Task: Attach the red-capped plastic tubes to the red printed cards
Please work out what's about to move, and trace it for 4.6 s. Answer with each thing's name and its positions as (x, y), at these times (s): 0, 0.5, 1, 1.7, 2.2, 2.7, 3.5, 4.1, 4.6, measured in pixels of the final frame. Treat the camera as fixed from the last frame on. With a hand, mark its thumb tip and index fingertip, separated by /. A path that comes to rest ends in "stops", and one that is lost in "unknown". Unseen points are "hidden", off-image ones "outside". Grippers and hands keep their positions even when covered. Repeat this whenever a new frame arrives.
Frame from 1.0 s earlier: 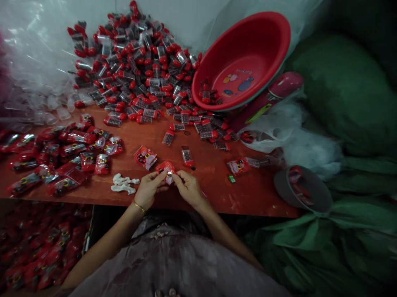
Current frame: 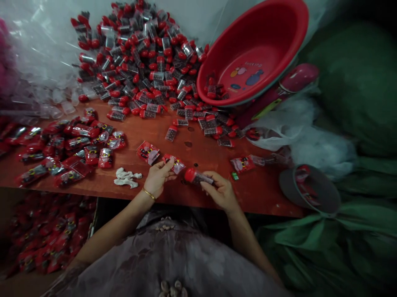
red printed card sleeve: (174, 164) (174, 165) (175, 159) (169, 158) (170, 156) (163, 157) (162, 155) (157, 156) (157, 159)
red-capped plastic tube: (197, 177) (189, 177) (187, 168) (180, 170) (179, 166) (173, 167) (169, 160) (160, 163) (160, 166)
left hand: (177, 159)/(174, 164) (179, 164)/(178, 163) (186, 170)/(183, 171) (183, 162)/(183, 165) (180, 163)/(183, 167) (175, 156)/(175, 159) (174, 158)/(176, 161) (164, 164)/(164, 164) (166, 168)/(166, 167)
right hand: (200, 181)/(198, 178) (193, 180)/(191, 179) (189, 174)/(186, 173) (179, 175)/(176, 174) (179, 173)/(176, 173) (179, 174)/(174, 172) (170, 169)/(167, 171) (165, 172)/(172, 158) (167, 174)/(162, 162)

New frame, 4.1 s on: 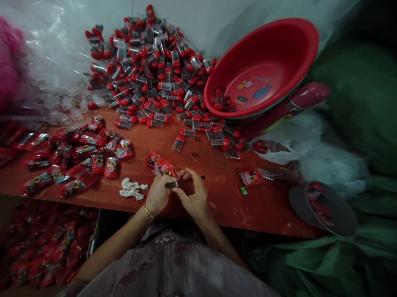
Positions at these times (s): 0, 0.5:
right hand: (174, 186)/(181, 171) (176, 188)/(171, 176)

